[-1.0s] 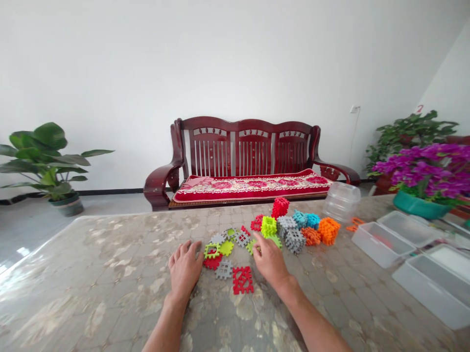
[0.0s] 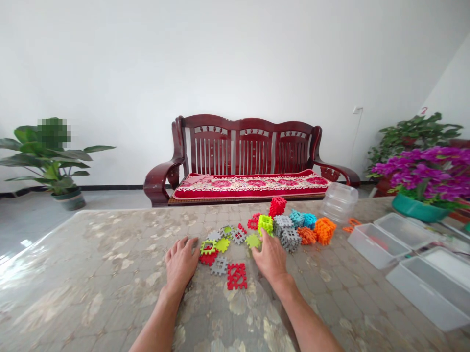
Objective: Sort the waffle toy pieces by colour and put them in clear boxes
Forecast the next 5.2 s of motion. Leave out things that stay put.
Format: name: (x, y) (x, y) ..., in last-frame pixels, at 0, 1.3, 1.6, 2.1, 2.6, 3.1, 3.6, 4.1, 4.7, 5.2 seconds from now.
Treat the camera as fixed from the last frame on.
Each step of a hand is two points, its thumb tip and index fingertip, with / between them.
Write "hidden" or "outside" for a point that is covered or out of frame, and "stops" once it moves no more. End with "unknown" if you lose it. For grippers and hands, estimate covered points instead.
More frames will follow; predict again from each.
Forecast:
solid green waffle piece: (253, 241) (270, 239) (270, 239) (270, 239) (270, 239) (270, 239) hidden hidden hidden hidden
green open-frame waffle piece: (208, 247) (219, 249) (224, 250) (233, 250) (250, 249) (249, 249) (265, 238) (265, 237) (269, 240) (269, 240)
solid green waffle piece: (222, 244) (222, 244) (222, 244) (222, 244) (222, 244) (222, 244) (222, 244) (222, 244) (230, 247) (234, 242)
solid red waffle piece: (209, 258) (217, 260) (225, 261) stops
left hand: (196, 247)/(197, 239) (207, 250)/(206, 239) (217, 255)/(220, 242) (221, 255)/(223, 244) (216, 253)/(221, 244) (216, 253)/(221, 244) (216, 253)/(221, 244) (216, 253)/(221, 244) (219, 263)/(225, 251) (218, 263)/(224, 249)
right hand: (257, 248)/(260, 230) (251, 254)/(245, 247) (242, 257)/(237, 246) (235, 258)/(232, 251) (260, 256)/(250, 241) (251, 255)/(250, 239) (267, 243)/(269, 228) (266, 243)/(262, 233) (235, 255)/(237, 247) (245, 248)/(240, 241)

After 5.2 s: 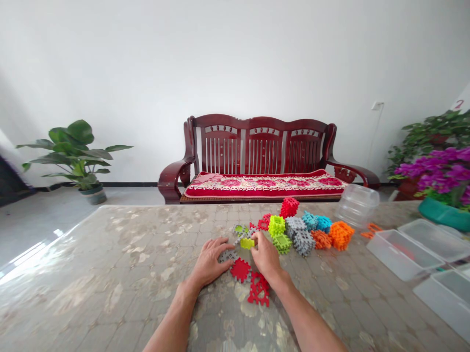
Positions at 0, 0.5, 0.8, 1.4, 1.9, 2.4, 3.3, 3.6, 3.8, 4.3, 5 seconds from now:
solid green waffle piece: (248, 243) (256, 257) (255, 257) (266, 258) (278, 233) (282, 241) stops
solid green waffle piece: (239, 230) (239, 230) (239, 230) (239, 230) (239, 230) (239, 230) (239, 230) (239, 230) (237, 230) (240, 241) (254, 254)
grey open-frame waffle piece: (239, 231) (239, 231) (239, 231) (239, 231) (239, 231) (239, 231) (239, 231) (239, 231) (236, 231) (235, 246) (229, 247)
left hand: (229, 262)/(234, 249) (229, 260)/(233, 250) (229, 260)/(234, 250) (228, 259)/(233, 249) (228, 258)/(233, 250) (228, 258)/(233, 249) (227, 255)/(230, 236) (227, 255)/(230, 236) (226, 255)/(230, 237) (225, 253)/(228, 236) (225, 254)/(230, 240)
right hand: (256, 249)/(251, 241) (265, 263)/(253, 245) (261, 262)/(251, 247) (269, 263)/(260, 243) (280, 239)/(276, 217) (281, 222)/(280, 202) (251, 240)/(241, 239) (245, 235)/(238, 221) (244, 235)/(237, 222) (250, 239)/(240, 239) (262, 262)/(249, 247)

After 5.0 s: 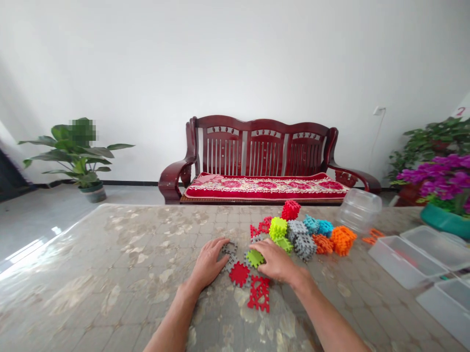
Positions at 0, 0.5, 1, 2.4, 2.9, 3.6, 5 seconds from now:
solid green waffle piece: (255, 257) (258, 266) (258, 267) (285, 244) stops
grey perforated waffle piece: (256, 241) (256, 241) (256, 241) (256, 242) (257, 243) (257, 243) (304, 235)
right hand: (262, 266)/(249, 250) (263, 280)/(251, 258) (265, 276)/(252, 267) (253, 244)/(258, 235) (261, 250)/(259, 238) (263, 249)/(261, 231) (307, 231)/(307, 224)

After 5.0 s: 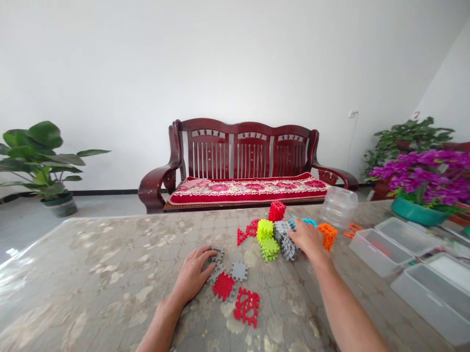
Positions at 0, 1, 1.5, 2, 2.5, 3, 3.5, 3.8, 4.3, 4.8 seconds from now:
grey open-frame waffle piece: (217, 255) (217, 255) (217, 255) (217, 255) (217, 255) (217, 255) (223, 261) (229, 265) (266, 239) (296, 237)
solid grey waffle piece: (239, 271) (239, 271) (238, 268) (244, 266) (273, 237) (294, 239) (293, 242) (293, 242) (293, 242) hidden
right hand: (292, 231)/(293, 224) (285, 236)/(287, 225) (244, 276)/(237, 259) (248, 274)/(242, 257) (278, 244)/(277, 225) (298, 239)/(301, 226) (248, 266)/(241, 249) (236, 273)/(231, 252) (267, 246)/(268, 227) (297, 239)/(300, 224)

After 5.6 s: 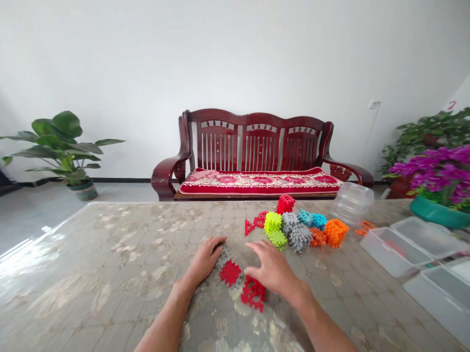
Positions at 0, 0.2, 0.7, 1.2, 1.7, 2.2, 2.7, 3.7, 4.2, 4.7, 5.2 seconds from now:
solid red waffle piece: (230, 272) (229, 273) (249, 246) (253, 251) stops
grey lattice waffle piece: hidden hidden (238, 270) (238, 270) (237, 267) (302, 226) (296, 231) (300, 234) (300, 234) hidden hidden
grey lattice waffle piece: (224, 257) (224, 257) (224, 257) (224, 257) (224, 257) (224, 257) (224, 257) (233, 252) (250, 246) (302, 228) (301, 226)
left hand: (221, 248)/(227, 240) (221, 247)/(227, 240) (220, 248)/(227, 240) (221, 248)/(227, 241) (220, 248)/(227, 241) (220, 248)/(227, 242) (216, 245)/(223, 237) (207, 242)/(214, 236) stops
right hand: (249, 266)/(245, 244) (228, 290)/(226, 258) (250, 247)/(249, 255) (247, 261)/(246, 242) (243, 275)/(238, 248) (300, 226)/(309, 209) (288, 230)/(289, 217) (237, 259)/(234, 233) (254, 253)/(250, 231) (299, 229)/(311, 216) (298, 225)/(308, 211)

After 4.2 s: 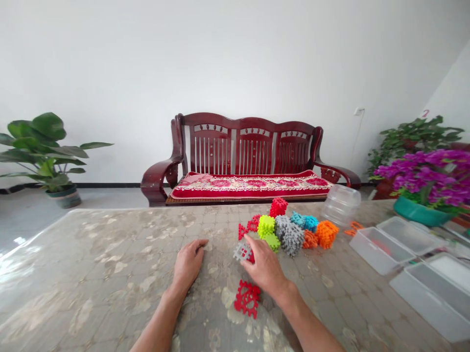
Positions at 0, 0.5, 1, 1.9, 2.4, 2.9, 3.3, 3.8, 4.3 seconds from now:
grey lattice waffle piece: (242, 251) (294, 231) (293, 229) (292, 237) (292, 237) (292, 237) hidden hidden hidden
grey lattice waffle piece: hidden (240, 262) (240, 262) (239, 262) (233, 267) (257, 242) (297, 228) (289, 235) (288, 238)
right hand: (248, 257)/(243, 235) (291, 231)/(302, 218) (290, 227)/(299, 214) (242, 260)/(240, 246) (233, 274)/(233, 264) (259, 249)/(258, 226) (298, 230)/(304, 212) (287, 222)/(294, 211) (286, 223)/(289, 214)

